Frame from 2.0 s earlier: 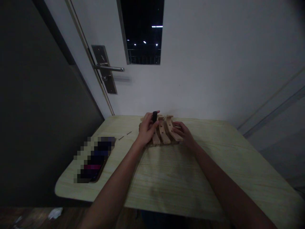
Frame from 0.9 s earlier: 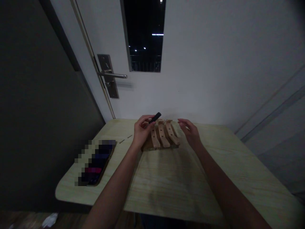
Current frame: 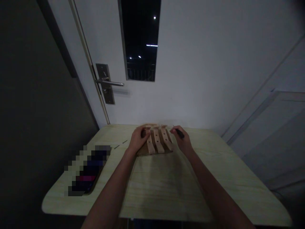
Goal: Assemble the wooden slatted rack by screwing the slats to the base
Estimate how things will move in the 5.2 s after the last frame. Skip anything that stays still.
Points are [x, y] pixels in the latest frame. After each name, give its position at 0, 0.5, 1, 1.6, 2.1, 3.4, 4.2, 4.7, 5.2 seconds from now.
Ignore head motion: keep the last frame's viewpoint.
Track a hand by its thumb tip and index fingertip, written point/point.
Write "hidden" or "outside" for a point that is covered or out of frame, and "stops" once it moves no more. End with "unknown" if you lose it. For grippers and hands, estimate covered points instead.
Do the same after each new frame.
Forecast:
black-handled screwdriver: [179, 133] [179, 137] [183, 137] [183, 137] [183, 137] [184, 139] [185, 139] [185, 138] [177, 122]
wooden rack base with three slats: [156, 141] [163, 144] [164, 140] stops
curved wooden slat: [150, 125] [150, 125] [150, 125] [151, 126] [145, 128] [150, 138] [151, 136] [150, 136] [150, 140]
left hand: [150, 133]/[148, 129] [154, 133]/[152, 127] [143, 135]/[145, 129] [142, 134]/[143, 131] [136, 132]/[137, 130] [148, 138]/[152, 136] [148, 138]/[152, 134] [150, 134]/[151, 131] [151, 138]/[152, 133]
right hand: [173, 130]/[173, 132] [170, 139]/[176, 134] [174, 137]/[180, 135] [175, 136]/[179, 136] [179, 135]/[178, 133] [181, 135]/[178, 136] [181, 135]/[178, 136] [181, 136]/[179, 136] [176, 116]/[174, 121]

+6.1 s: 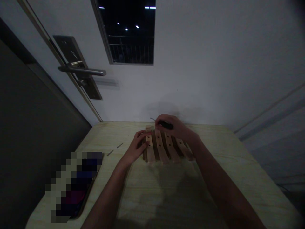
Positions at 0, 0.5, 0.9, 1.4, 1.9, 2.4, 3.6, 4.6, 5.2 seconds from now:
black-handled screwdriver: [163, 124] [162, 125] [162, 125] [162, 124] [163, 125] [164, 121] [164, 121] [156, 117] [152, 121]
metal screw: [120, 145] [120, 145] [120, 145] [120, 145] [127, 141] [136, 137] hidden [151, 136] hidden
left hand: [149, 142]/[152, 134] [149, 142]/[152, 135] [149, 143]/[152, 135] [149, 143]/[152, 135] [123, 143]/[122, 141] [135, 138]/[136, 138] [148, 138]/[150, 136] [148, 137]/[149, 136] [149, 138]/[148, 138]
right hand: [157, 128]/[158, 128] [160, 129]/[158, 128] [160, 129]/[158, 127] [160, 129]/[158, 128] [158, 130]/[158, 127] [159, 124]/[157, 121] [159, 124]/[159, 119] [150, 122]/[154, 121] [147, 127]/[151, 126]

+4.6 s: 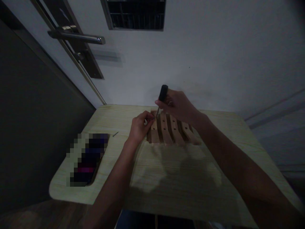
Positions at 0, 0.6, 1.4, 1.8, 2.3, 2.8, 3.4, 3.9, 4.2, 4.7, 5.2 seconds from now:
black-handled screwdriver: [162, 97] [157, 102] [155, 104] [157, 104] [156, 107] [155, 107] [154, 105] [153, 105] [153, 104] [153, 104] [156, 104]
right hand: [155, 102]/[159, 102] [152, 109]/[156, 108] [151, 110]/[155, 109] [152, 109]/[149, 98] [159, 104]/[149, 99] [152, 103]/[149, 101] [156, 102]/[148, 100] [155, 102]/[146, 97] [153, 102]/[144, 96] [151, 102]/[148, 100] [153, 102]/[153, 102]

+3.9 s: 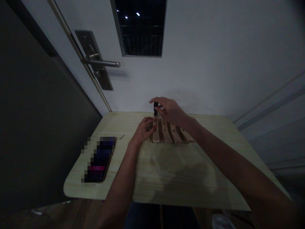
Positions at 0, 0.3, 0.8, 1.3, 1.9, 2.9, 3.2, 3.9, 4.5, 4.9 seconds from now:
right hand: [157, 108]/[150, 104] [156, 108]/[148, 104] [154, 108]/[151, 107] [155, 108]/[156, 108] [157, 112]/[155, 111] [158, 110]/[151, 103] [157, 109]/[152, 108] [156, 110]/[155, 110] [158, 111]/[155, 108] [154, 109]/[157, 107]

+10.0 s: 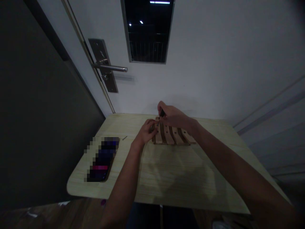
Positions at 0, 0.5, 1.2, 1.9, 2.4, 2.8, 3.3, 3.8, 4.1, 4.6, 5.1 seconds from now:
right hand: [162, 119]/[159, 113] [159, 117]/[159, 114] [158, 117]/[161, 113] [158, 117]/[162, 116] [160, 117]/[161, 116] [158, 117]/[161, 113] [161, 117]/[158, 112] [155, 114]/[160, 112] [160, 115]/[155, 110] stops

